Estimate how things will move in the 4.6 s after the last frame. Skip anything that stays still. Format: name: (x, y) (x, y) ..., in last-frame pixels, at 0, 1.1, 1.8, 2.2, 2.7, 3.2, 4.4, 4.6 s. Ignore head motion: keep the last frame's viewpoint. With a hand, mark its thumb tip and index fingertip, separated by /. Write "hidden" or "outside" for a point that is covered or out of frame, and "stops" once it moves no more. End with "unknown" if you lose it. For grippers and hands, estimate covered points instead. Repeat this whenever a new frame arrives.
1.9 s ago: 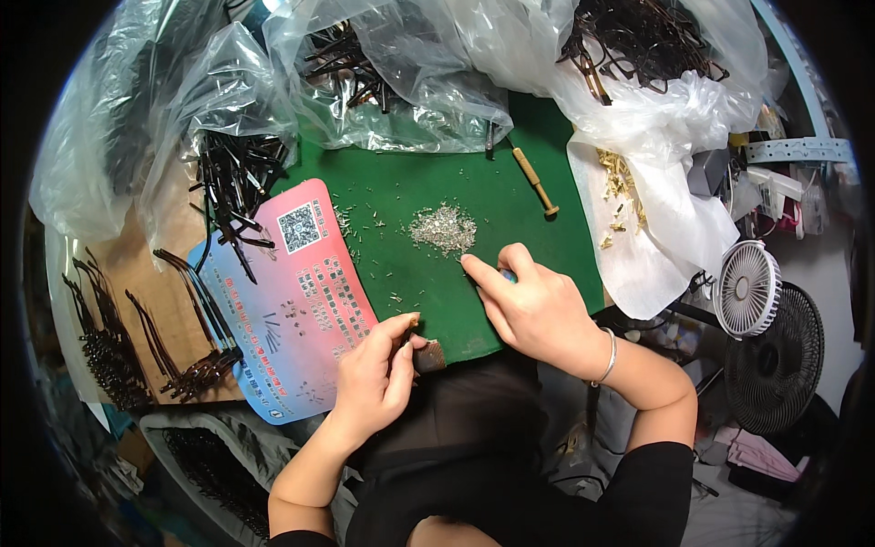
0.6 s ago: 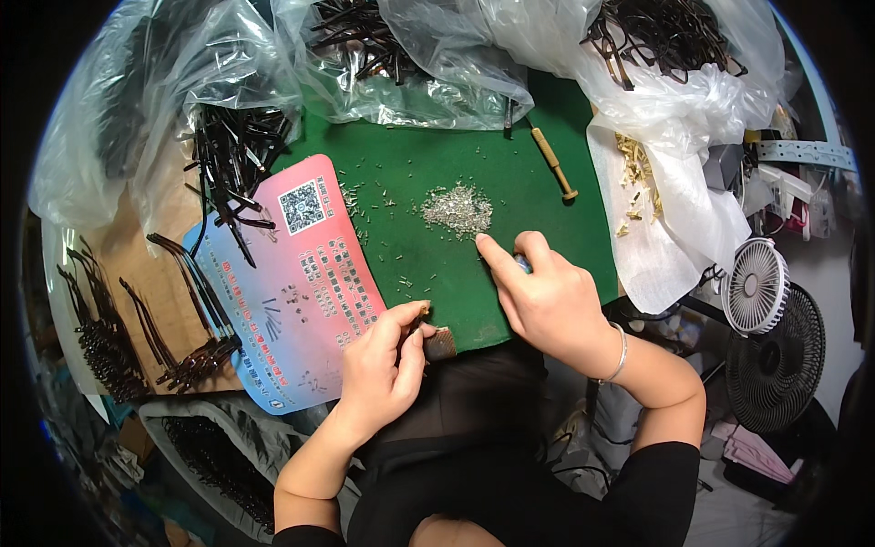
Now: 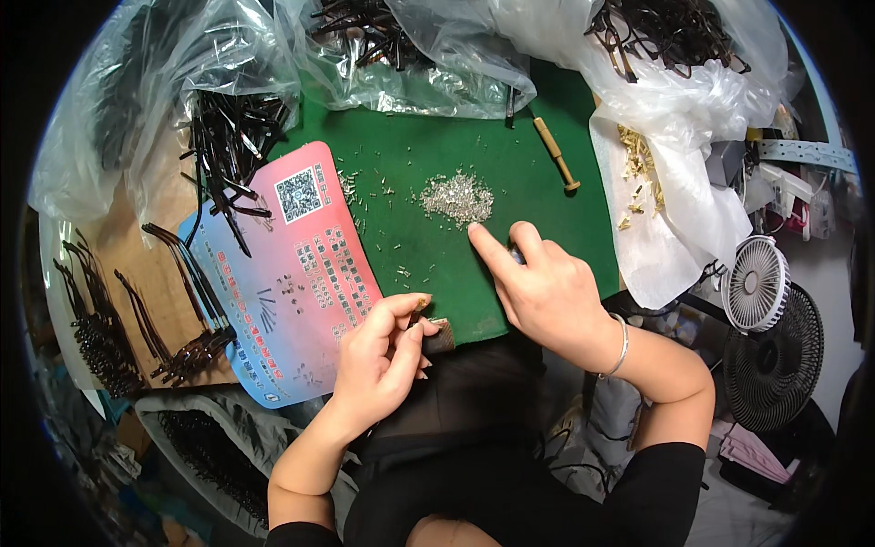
small brass-tipped screwdriver: (517, 254) hidden (532, 261) (451, 329) (447, 320) (442, 319) stops
right hand: (508, 271)/(482, 231) (521, 279)/(508, 244) (516, 278)/(497, 237) (470, 343)/(447, 320) (453, 338)/(435, 316) (459, 324)/(429, 313) (440, 319)/(426, 308) (437, 321)/(433, 308)

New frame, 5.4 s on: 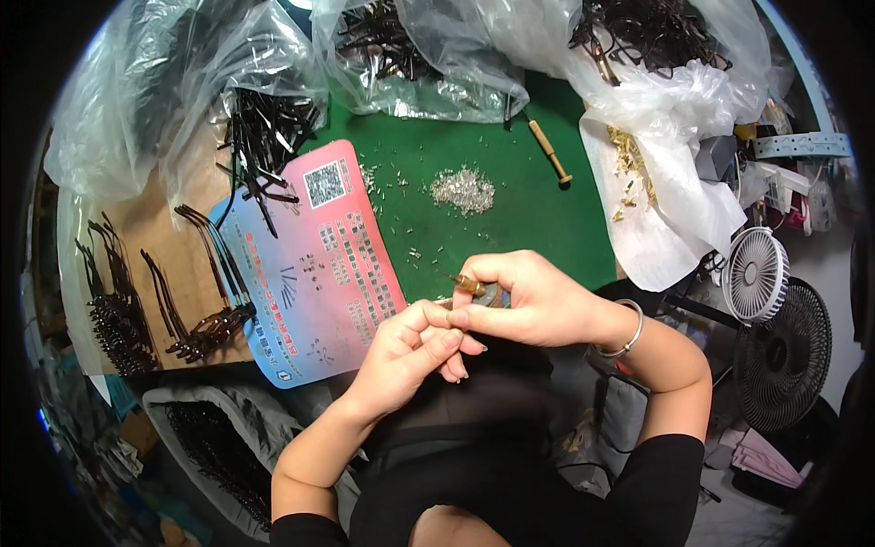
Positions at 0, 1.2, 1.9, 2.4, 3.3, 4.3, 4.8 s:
small brass-tipped screwdriver: (479, 290) (522, 271) hidden hidden (516, 287) (511, 265) (543, 252)
dark eyeglass temple arm: hidden (345, 209) (365, 321) (426, 331) (442, 344) (406, 303) (415, 304)
small gold hinge piece: hidden hidden (623, 165) (620, 165) (472, 322) (426, 277) (431, 284)
left hand: (451, 331)/(465, 321) (316, 230)/(294, 219) (398, 310)/(386, 299) (447, 324)/(449, 307) (459, 339)/(474, 316) (411, 307)/(422, 273) (415, 311)/(428, 276)
right hand: (454, 319)/(465, 309) (506, 283)/(511, 260) (620, 175)/(626, 180) (611, 174)/(616, 179) (485, 313)/(493, 304) (492, 304)/(501, 234) (521, 268)/(508, 236)

